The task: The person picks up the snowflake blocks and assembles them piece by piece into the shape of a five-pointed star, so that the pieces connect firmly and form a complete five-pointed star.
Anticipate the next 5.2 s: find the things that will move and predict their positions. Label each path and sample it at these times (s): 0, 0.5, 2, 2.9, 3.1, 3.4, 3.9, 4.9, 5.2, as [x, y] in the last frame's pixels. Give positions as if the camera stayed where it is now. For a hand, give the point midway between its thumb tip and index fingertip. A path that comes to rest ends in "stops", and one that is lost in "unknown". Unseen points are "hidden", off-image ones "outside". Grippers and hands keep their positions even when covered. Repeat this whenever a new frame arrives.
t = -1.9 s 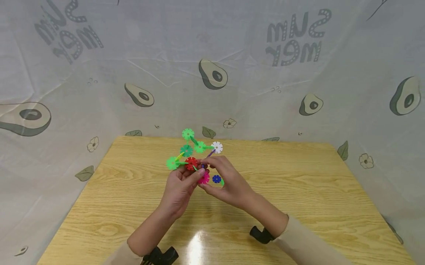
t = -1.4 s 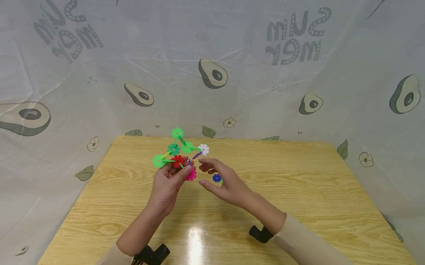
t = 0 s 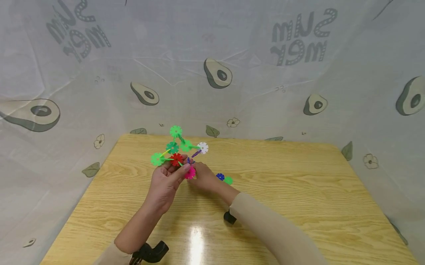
multicolored snowflake block star assembly: [180, 152] [180, 152] [182, 153] [184, 152] [185, 151] [184, 151] [185, 153] [191, 157] [186, 152]
dark blue snowflake block: [220, 177] [220, 177] [220, 179] [199, 159] [200, 158] [200, 156] [202, 160] [207, 166] [200, 158]
left hand: [190, 161] [190, 161] [193, 162] [196, 164] [198, 164] [198, 163] [199, 166] [203, 169] [198, 165]
right hand: [192, 176] [194, 170] [223, 180] [205, 160] [205, 159] [205, 156] [206, 161] [207, 166] [211, 154]

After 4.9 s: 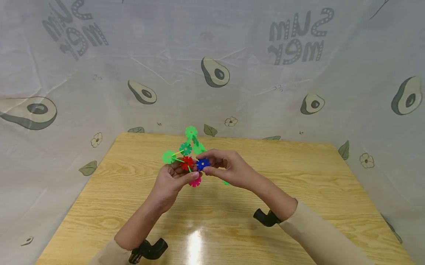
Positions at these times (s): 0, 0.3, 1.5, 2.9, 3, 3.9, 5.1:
multicolored snowflake block star assembly: [188, 155] [183, 151] [167, 149] [175, 148] [175, 148] [177, 152] [183, 152]
dark blue snowflake block: [203, 164] [197, 157] [178, 152] [184, 152] [185, 152] [187, 159] [196, 162]
yellow, blue and brown snowflake block piece: hidden hidden [185, 159] [202, 165] [202, 165] [211, 157] [211, 158]
left hand: [200, 168] [195, 164] [178, 160] [186, 157] [186, 157] [188, 159] [197, 162]
right hand: [204, 165] [207, 152] [188, 162] [202, 167] [203, 166] [210, 160] [212, 159]

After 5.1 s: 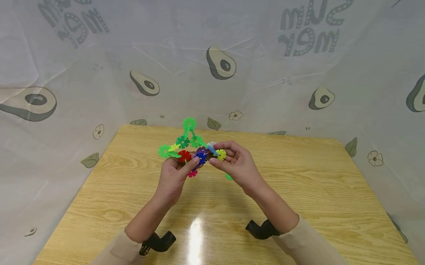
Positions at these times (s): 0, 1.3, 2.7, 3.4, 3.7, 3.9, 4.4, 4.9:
multicolored snowflake block star assembly: [187, 147] [191, 153] [197, 146] [196, 143] [195, 143] [196, 142] [194, 142] [189, 141]
dark blue snowflake block: [201, 158] [199, 165] [197, 156] [195, 153] [193, 153] [193, 153] [192, 151] [186, 149]
yellow, blue and brown snowflake block piece: [216, 154] [215, 166] [211, 167] [208, 164] [207, 165] [207, 164] [206, 163] [201, 160]
right hand: [217, 155] [214, 168] [212, 167] [209, 164] [207, 164] [207, 164] [206, 163] [222, 155]

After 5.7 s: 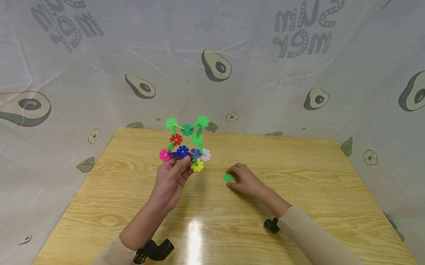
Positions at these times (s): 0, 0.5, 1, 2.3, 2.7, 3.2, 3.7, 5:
multicolored snowflake block star assembly: [186, 143] [190, 145] [194, 148] [200, 148] [203, 150] [205, 150] [205, 152] [204, 143]
dark blue snowflake block: [183, 152] [186, 153] [189, 155] [193, 156] [196, 158] [198, 159] [197, 160] [195, 152]
light green snowflake block: [228, 177] [228, 178] [224, 144] [208, 156] [210, 158] [211, 158] [209, 161] [209, 155]
yellow, blue and brown snowflake block piece: [197, 163] [198, 165] [200, 168] [202, 173] [204, 175] [206, 175] [202, 178] [201, 171]
left hand: [193, 156] [195, 157] [197, 160] [201, 163] [203, 165] [204, 165] [203, 166] [204, 162]
right hand: [231, 178] [231, 178] [227, 146] [212, 157] [213, 160] [214, 161] [212, 164] [213, 157]

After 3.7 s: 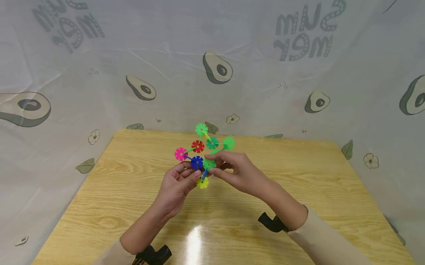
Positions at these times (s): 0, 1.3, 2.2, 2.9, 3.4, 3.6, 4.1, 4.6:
multicolored snowflake block star assembly: [205, 155] [205, 146] [205, 136] [207, 133] [208, 135] [209, 136] [214, 136] [209, 138]
dark blue snowflake block: [197, 163] [195, 154] [193, 143] [193, 137] [194, 140] [195, 141] [201, 139] [200, 144]
light green snowflake block: [209, 164] [210, 157] [210, 149] [207, 145] [208, 148] [208, 149] [213, 146] [213, 149]
yellow, blue and brown snowflake block piece: [203, 180] [202, 174] [198, 165] [193, 159] [189, 154] [189, 157] [193, 158] [197, 158]
left hand: [203, 169] [205, 164] [201, 151] [203, 145] [204, 148] [204, 148] [211, 147] [211, 151]
right hand: [212, 166] [213, 160] [212, 151] [209, 147] [210, 150] [211, 150] [215, 149] [224, 149]

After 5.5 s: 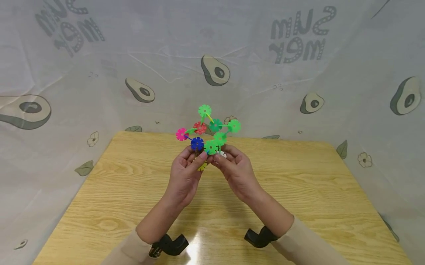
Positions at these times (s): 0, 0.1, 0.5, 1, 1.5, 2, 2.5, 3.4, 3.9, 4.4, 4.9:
multicolored snowflake block star assembly: [208, 138] [209, 138] [208, 141] [210, 145] [210, 146] [211, 149] [212, 153] [219, 160] [223, 163] [225, 172] [222, 192]
dark blue snowflake block: [197, 144] [198, 144] [197, 148] [198, 152] [197, 154] [196, 156] [198, 161] [205, 162] [209, 166] [212, 176] [212, 193]
light green snowflake block: [211, 147] [212, 148] [211, 150] [212, 155] [213, 158] [212, 164] [214, 169] [218, 174] [223, 177] [225, 185] [222, 202]
yellow, blue and brown snowflake block piece: [203, 165] [203, 166] [202, 169] [204, 170] [203, 172] [201, 176] [200, 181] [202, 181] [206, 186] [209, 194] [209, 208]
left hand: [209, 150] [210, 151] [212, 154] [213, 155] [213, 160] [214, 163] [214, 169] [215, 167] [202, 154] [206, 166] [208, 185]
right hand: [219, 152] [220, 151] [225, 152] [227, 155] [230, 155] [230, 160] [228, 165] [250, 151] [254, 153] [251, 164] [243, 186]

